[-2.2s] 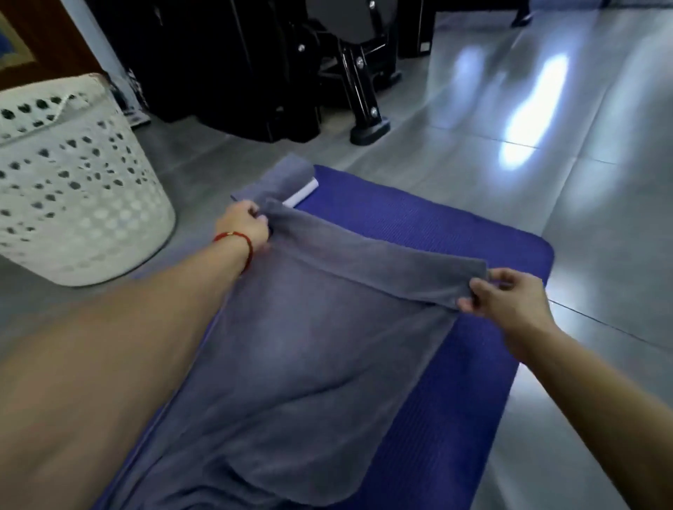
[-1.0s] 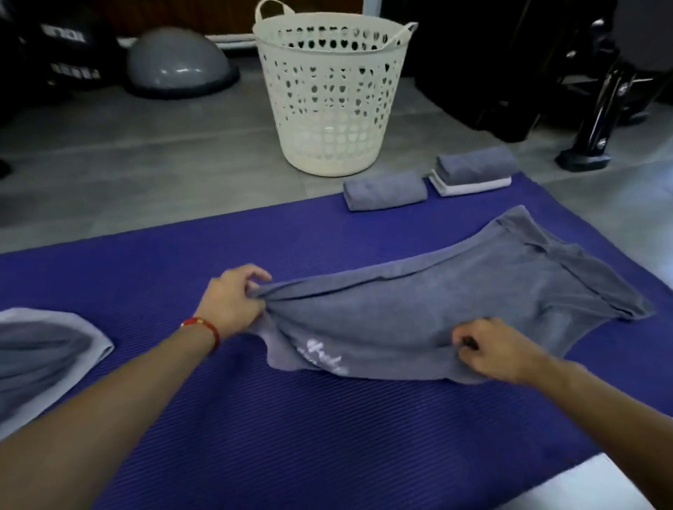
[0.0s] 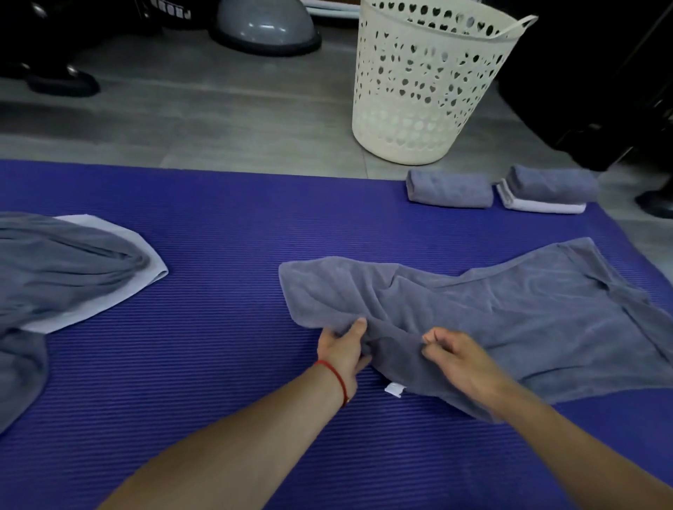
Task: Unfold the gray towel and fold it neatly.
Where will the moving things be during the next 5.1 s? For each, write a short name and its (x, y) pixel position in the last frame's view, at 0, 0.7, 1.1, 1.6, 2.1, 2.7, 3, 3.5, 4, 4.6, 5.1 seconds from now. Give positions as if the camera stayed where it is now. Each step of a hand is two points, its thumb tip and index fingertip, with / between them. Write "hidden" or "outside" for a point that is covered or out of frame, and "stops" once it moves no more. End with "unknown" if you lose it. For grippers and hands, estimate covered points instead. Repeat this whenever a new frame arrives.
gray towel with white logo: (489, 326) (477, 327) (441, 332) (399, 335) (405, 301) (407, 319) (403, 317) (405, 330) (395, 309) (427, 301) (412, 306)
left hand: (363, 318)/(357, 318) (290, 463)/(279, 447) (278, 457)/(274, 446) (219, 421)/(218, 398) (160, 404)/(155, 385) (281, 428)/(300, 414) (266, 443)/(290, 420) (314, 428)/(317, 421) (478, 337)/(488, 313) (481, 311)/(487, 286) (470, 310)/(470, 285)
right hand: (423, 350)/(429, 361) (320, 302)/(311, 290) (294, 279)/(288, 262) (249, 233)/(250, 226) (254, 330)/(230, 312) (453, 430)/(429, 407) (445, 416)/(426, 397) (463, 430)/(456, 409) (636, 386)/(645, 415) (652, 373)/outside (520, 241)/(536, 236)

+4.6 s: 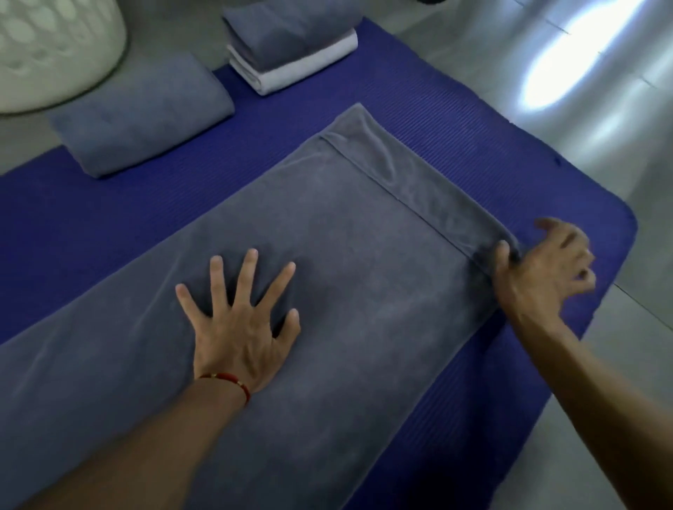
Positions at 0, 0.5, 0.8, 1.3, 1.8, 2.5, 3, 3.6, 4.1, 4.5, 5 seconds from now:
gray towel with white logo: (210, 352) (207, 358) (193, 379) (191, 419) (221, 410) outside outside outside outside (179, 482) (301, 381)
left hand: (293, 309)/(282, 261) (281, 310)/(267, 266) (275, 308)/(260, 265) (248, 314)/(252, 274) outside outside outside outside outside outside (195, 173)/(196, 177)
right hand: (501, 244)/(534, 231) (301, 143)/(320, 119) (275, 181)/(285, 149) (263, 444)/(292, 383) outside outside outside outside outside outside (502, 343)/(487, 366)

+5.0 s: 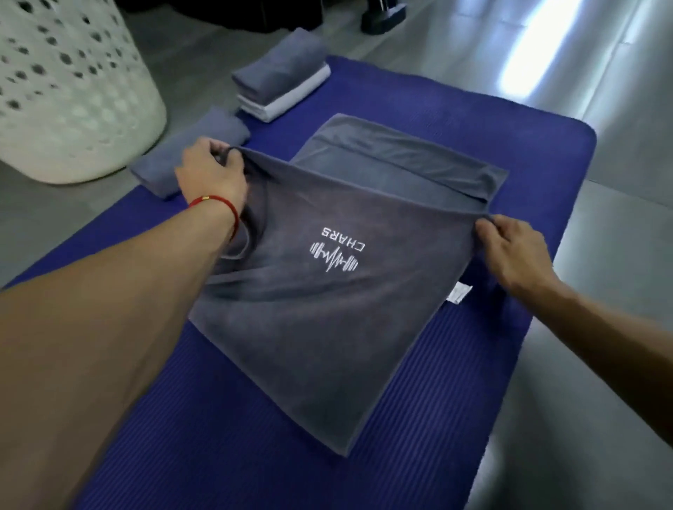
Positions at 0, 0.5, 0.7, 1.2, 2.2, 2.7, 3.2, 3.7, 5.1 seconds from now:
gray towel with white logo: (336, 289) (361, 241) (367, 231) (373, 215) (352, 213) outside outside outside (245, 447)
left hand: (233, 150)/(234, 155) (316, 82)/(314, 81) (322, 95)/(322, 96) (339, 113)/(343, 114) (94, 70)/(102, 63) unknown
right hand: (483, 218)/(481, 246) (512, 167)/(508, 178) (510, 166)/(511, 171) (503, 174)/(505, 175) (514, 74)/(503, 80) outside outside outside (228, 279)/(230, 251)

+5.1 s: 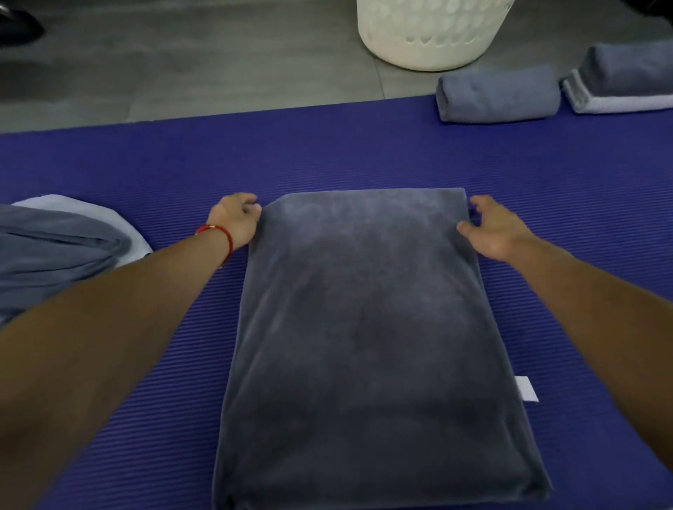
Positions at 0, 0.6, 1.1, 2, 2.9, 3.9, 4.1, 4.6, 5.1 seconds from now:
gray towel with white logo: (373, 336) (369, 329) (370, 333) (369, 330) (362, 332) (357, 320) (361, 313) (369, 421) (367, 341)
left hand: (256, 204)/(258, 200) (267, 209)/(249, 209) (250, 188)/(260, 198) (303, 263)/(297, 227) (334, 508)/(346, 431) (226, 390)/(231, 383) (217, 350)/(236, 338) (201, 459)/(232, 448) (241, 283)/(236, 292)
right hand: (458, 223)/(471, 202) (445, 202)/(454, 196) (456, 177)/(458, 198) (423, 250)/(437, 216) (401, 495)/(394, 422) (526, 386)/(520, 373) (535, 334)/(521, 330) (560, 460)/(536, 434) (485, 286)/(490, 306)

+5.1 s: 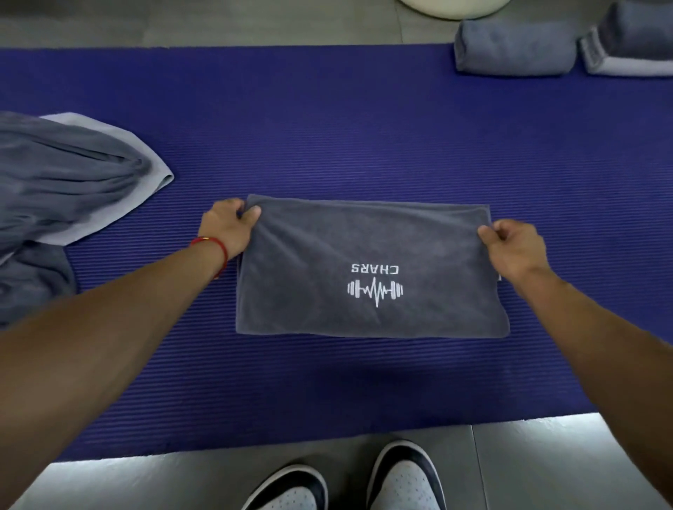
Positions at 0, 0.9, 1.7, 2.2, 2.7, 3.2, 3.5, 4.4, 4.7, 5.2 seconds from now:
gray towel with white logo: (370, 268) (367, 271) (368, 269) (336, 275) (306, 269) (300, 270) (305, 269) (374, 284) (383, 305) (367, 324)
left hand: (257, 207)/(251, 218) (307, 329)/(306, 282) (378, 318)/(398, 279) (380, 222)/(387, 227) (253, 256)/(251, 238) (247, 256)/(241, 235) (254, 257)/(238, 222) (376, 369)/(373, 312) (348, 377)/(375, 323) (306, 378)/(320, 351)
right hand: (482, 225)/(484, 244) (444, 258)/(463, 225) (467, 255)/(479, 256) (384, 228)/(390, 215) (370, 265)/(358, 260) (332, 264)/(325, 220) (320, 262)/(316, 221) (437, 285)/(442, 286) (428, 358)/(431, 293) (425, 346)/(399, 328)

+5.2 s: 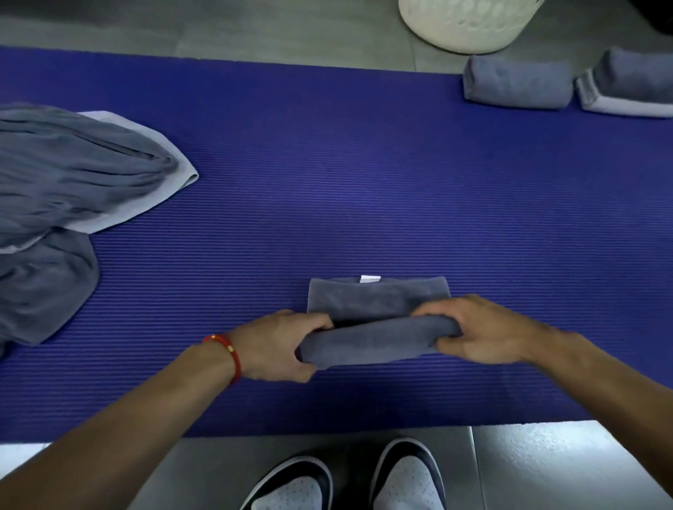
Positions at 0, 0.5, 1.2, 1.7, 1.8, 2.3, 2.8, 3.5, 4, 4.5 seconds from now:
gray towel with white logo: (379, 321) (380, 302) (376, 299) (381, 302) (384, 301) (465, 151) outside (549, 49) (515, 77) (507, 81)
left hand: (320, 369)/(334, 344) (309, 283)/(309, 295) (314, 281)/(305, 281) (319, 283)/(320, 298) (321, 280)/(321, 289) (386, 128)/(390, 146) outside (503, 28)/(504, 36) (474, 64)/(460, 70) (471, 68)/(459, 75)
right hand: (432, 345)/(408, 327) (431, 280)/(441, 264) (377, 282)/(381, 262) (431, 278)/(446, 300) (433, 275)/(440, 299) (533, 115)/(512, 132) outside (605, 25)/(603, 45) (533, 47)/(537, 54) (529, 58)/(536, 69)

